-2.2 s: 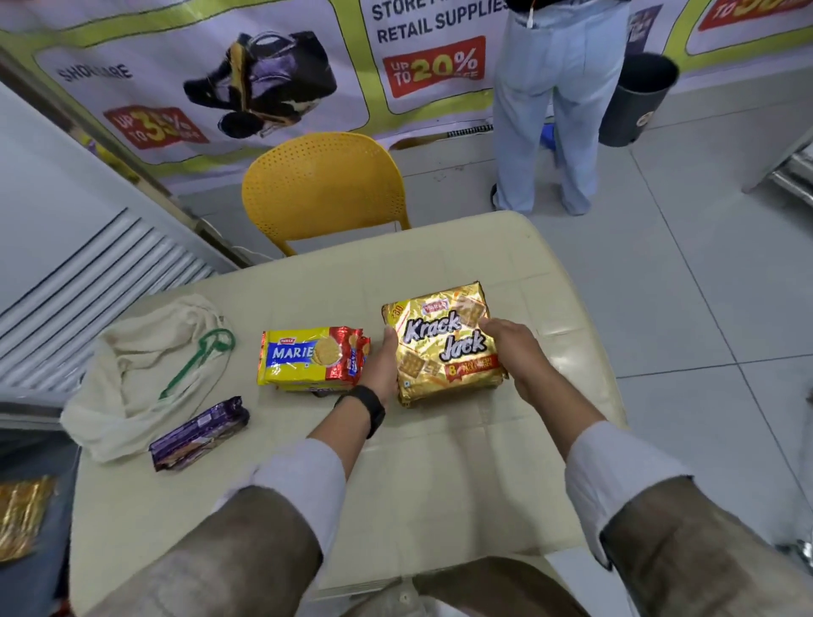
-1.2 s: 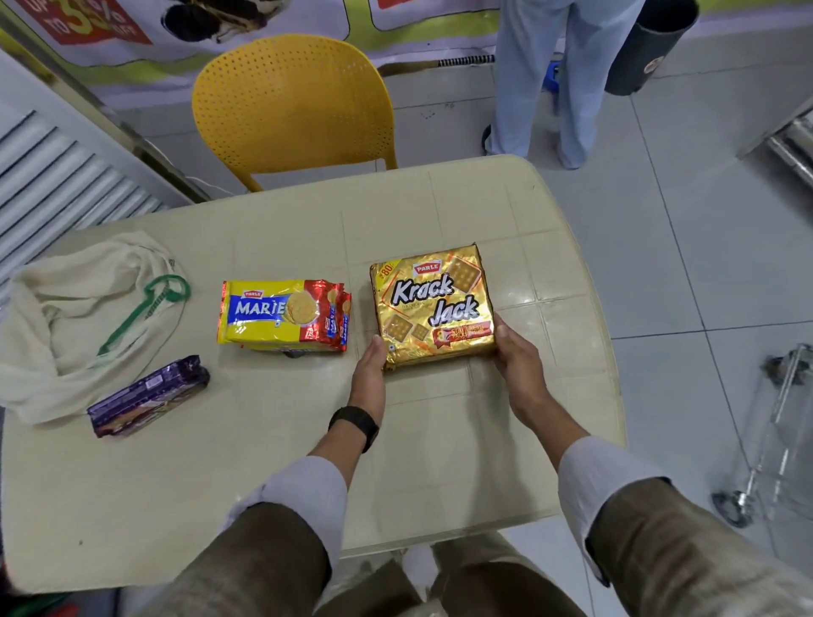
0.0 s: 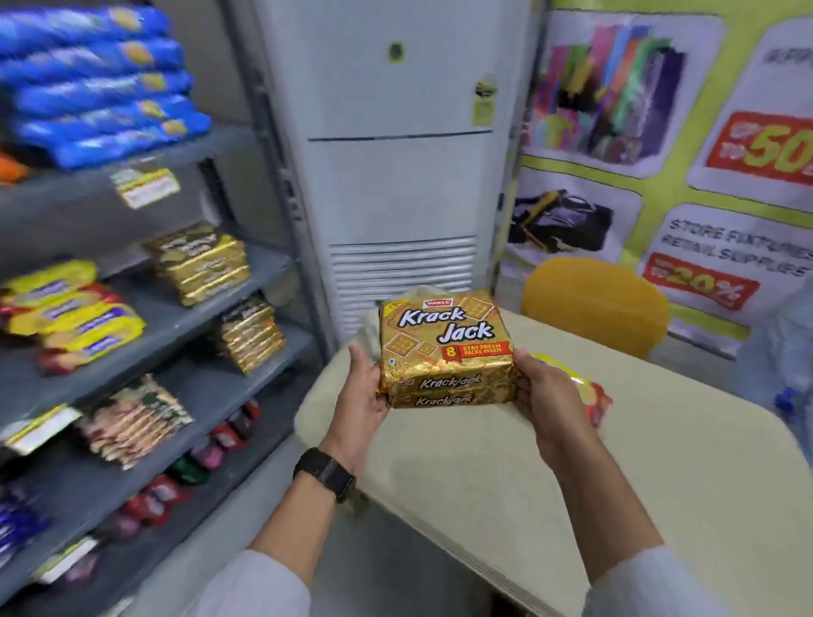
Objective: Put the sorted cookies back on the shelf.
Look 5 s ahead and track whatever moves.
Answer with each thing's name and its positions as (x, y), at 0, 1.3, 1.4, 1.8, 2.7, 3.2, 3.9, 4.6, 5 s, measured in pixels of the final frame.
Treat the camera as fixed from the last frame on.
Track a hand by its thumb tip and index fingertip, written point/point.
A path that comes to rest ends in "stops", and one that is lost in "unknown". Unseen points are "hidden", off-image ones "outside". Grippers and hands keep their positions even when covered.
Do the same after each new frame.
stack of gold Krack Jack packs: (446, 347) (187, 223) (187, 227) stops
stack of yellow Marie packs: (578, 388) (578, 388) (578, 388) (578, 388) (578, 388) (578, 388) (555, 398) (522, 335) (375, 278)
left hand: (357, 347)/(404, 355) (157, 235)/(166, 229) (156, 239)/(165, 233) (160, 245)/(142, 241) (415, 369)/(415, 358) (525, 357)/(509, 370) (525, 374)/(532, 376) (495, 307)/(502, 316) (329, 259)/(344, 261)
right hand: (514, 350)/(491, 364) (221, 198)/(213, 212) (221, 200)/(215, 214) (231, 197)/(222, 212) (558, 361)/(530, 373) (624, 425)/(615, 429) (607, 422)/(597, 413) (593, 329)/(575, 324) (436, 260)/(419, 255)

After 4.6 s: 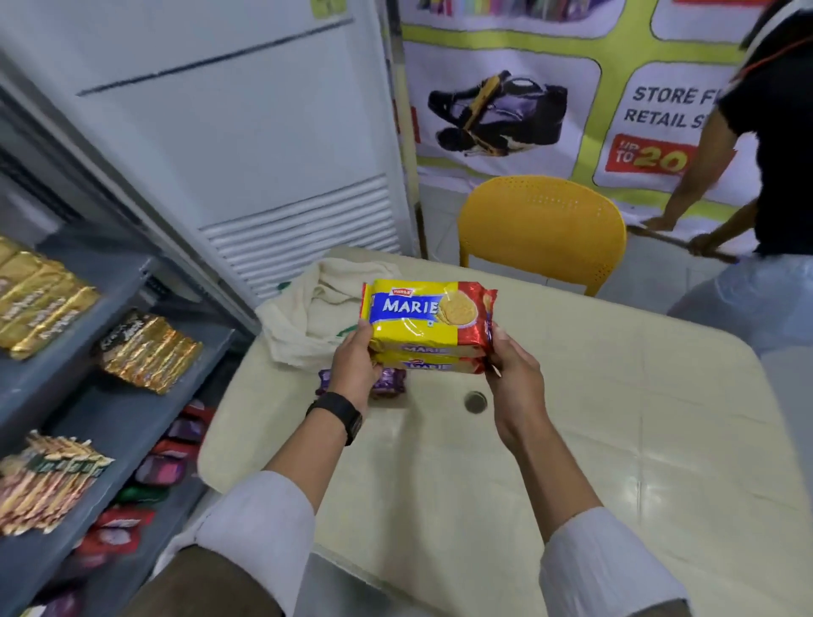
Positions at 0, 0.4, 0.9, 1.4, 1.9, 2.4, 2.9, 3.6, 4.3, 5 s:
stack of yellow Marie packs: (428, 324) (159, 318) outside outside outside outside outside stops
stack of purple cookie packs: (381, 382) (381, 382) (381, 382) (381, 382) (381, 382) (381, 382) (381, 382) (381, 382) (361, 382) (294, 400)
left hand: (364, 320)/(382, 323) (31, 354)/(62, 348) outside outside outside outside outside (260, 427)/(267, 415) (317, 375)/(320, 375) (215, 403)/(242, 403)
right hand: (496, 330)/(472, 325) (210, 313)/(170, 319) outside outside outside outside outside (386, 431)/(393, 421) (393, 390)/(395, 377) (329, 399)/(328, 379)

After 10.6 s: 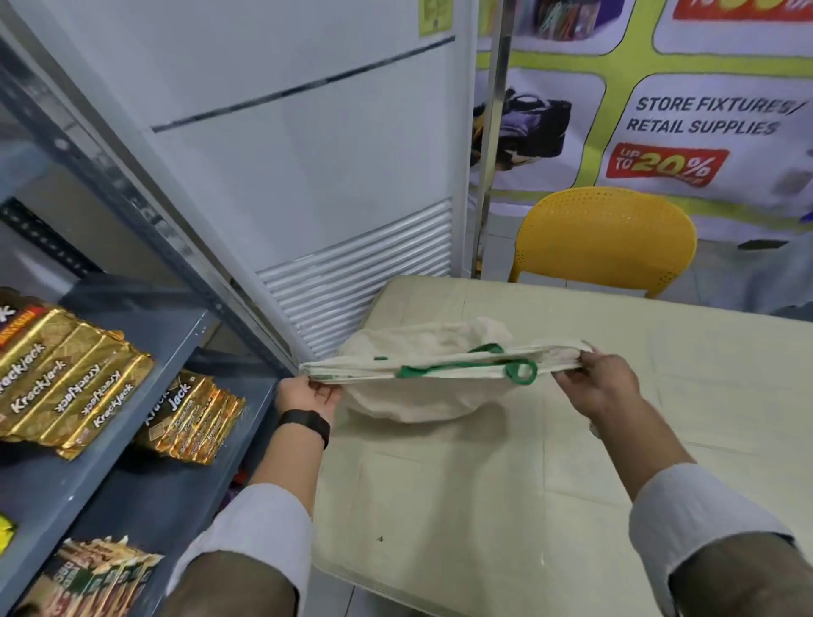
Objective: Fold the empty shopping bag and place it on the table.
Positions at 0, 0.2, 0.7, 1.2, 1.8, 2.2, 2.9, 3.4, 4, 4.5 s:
cream cloth bag with green handles: (432, 371) (479, 366) (618, 373) (673, 375) (581, 422) (561, 369) (543, 393) (599, 395) (615, 415) (773, 568)
left hand: (310, 372)/(323, 364) (338, 317)/(350, 319) (431, 215)/(424, 211) (463, 396)/(474, 376) (446, 454)/(456, 443) (453, 308)/(444, 300) (452, 377)/(449, 374) (678, 435)/(658, 418) (571, 412)/(561, 401) (723, 573)/(707, 543)
right hand: (575, 356)/(573, 343) (682, 321)/(680, 313) outside outside (788, 546)/(767, 535) (694, 349)/(694, 345) (637, 444)/(646, 445) (684, 418)/(656, 442) (656, 417)/(664, 420) outside

